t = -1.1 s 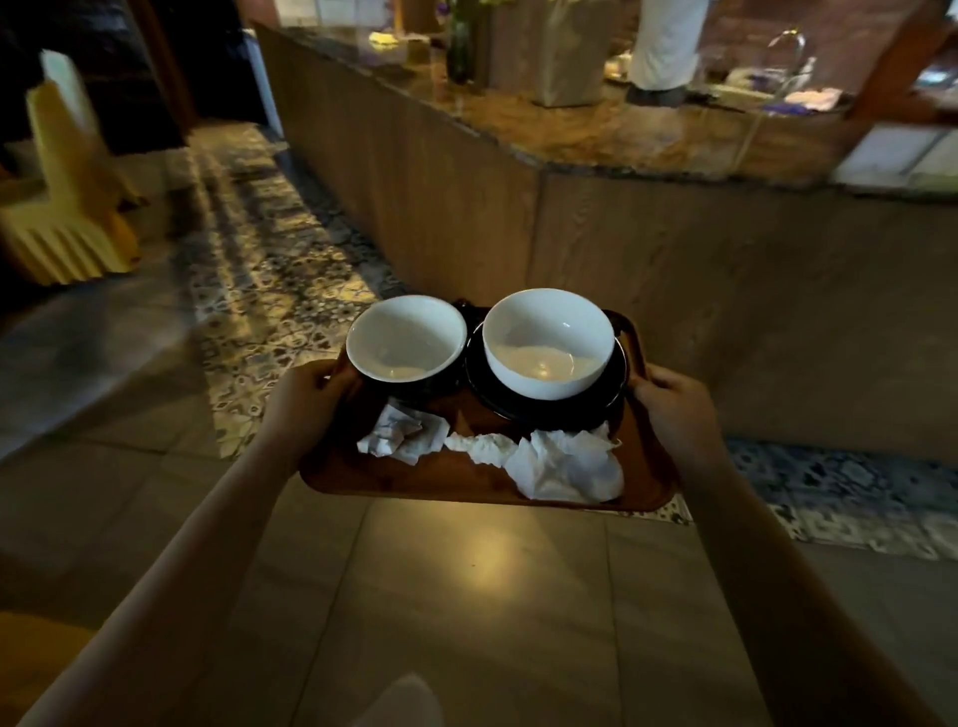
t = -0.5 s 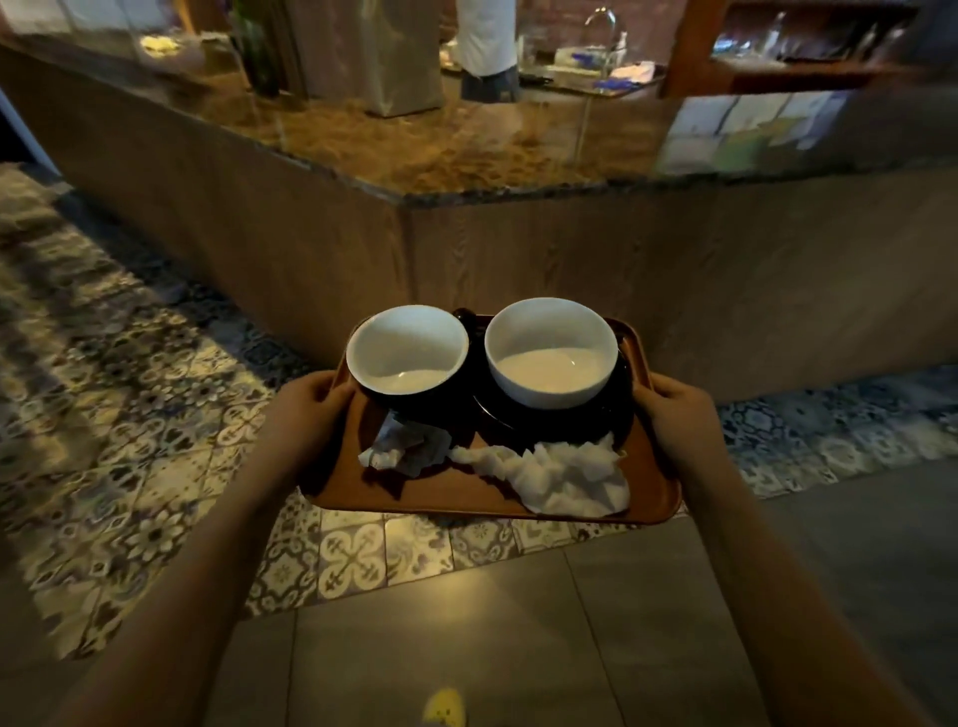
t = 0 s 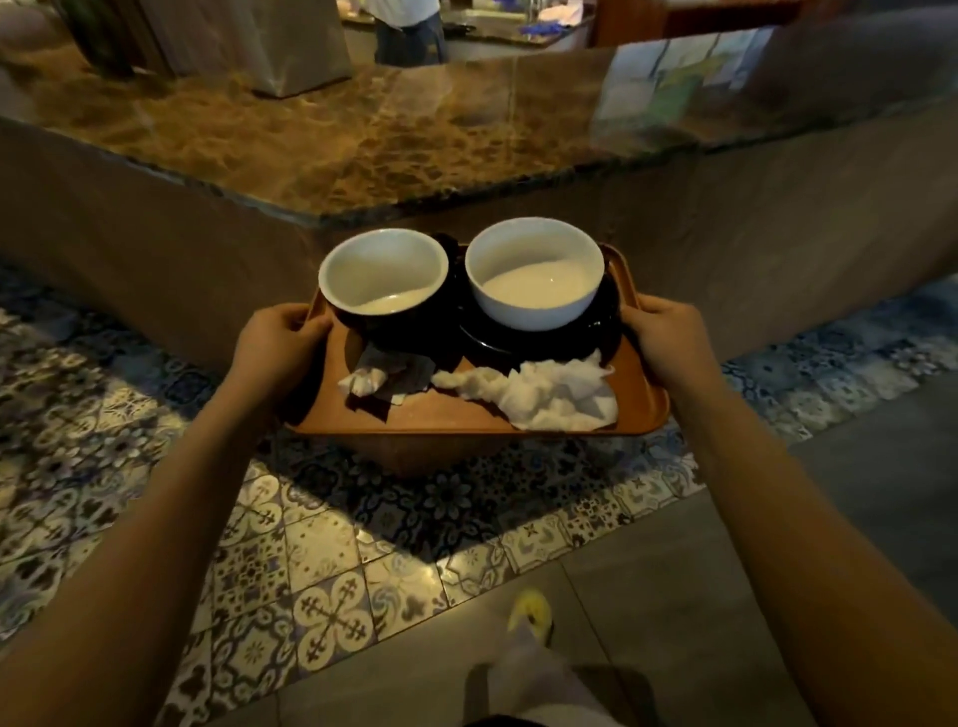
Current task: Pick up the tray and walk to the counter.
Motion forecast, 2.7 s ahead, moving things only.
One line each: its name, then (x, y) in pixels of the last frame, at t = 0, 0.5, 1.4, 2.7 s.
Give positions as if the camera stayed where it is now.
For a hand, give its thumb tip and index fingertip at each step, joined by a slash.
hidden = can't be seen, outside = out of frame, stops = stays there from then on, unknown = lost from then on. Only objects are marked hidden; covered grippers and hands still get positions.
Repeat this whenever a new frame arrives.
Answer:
orange tray with dishes and crumpled napkins: (476, 345) (498, 199) (450, 127) (476, 107)
left hand: (329, 310)/(335, 309) (384, 171)/(385, 180) (365, 110)/(366, 125) (409, 86)/(402, 94)
right hand: (615, 306)/(606, 325) (601, 154)/(595, 174) (515, 86)/(521, 113) (535, 75)/(536, 89)

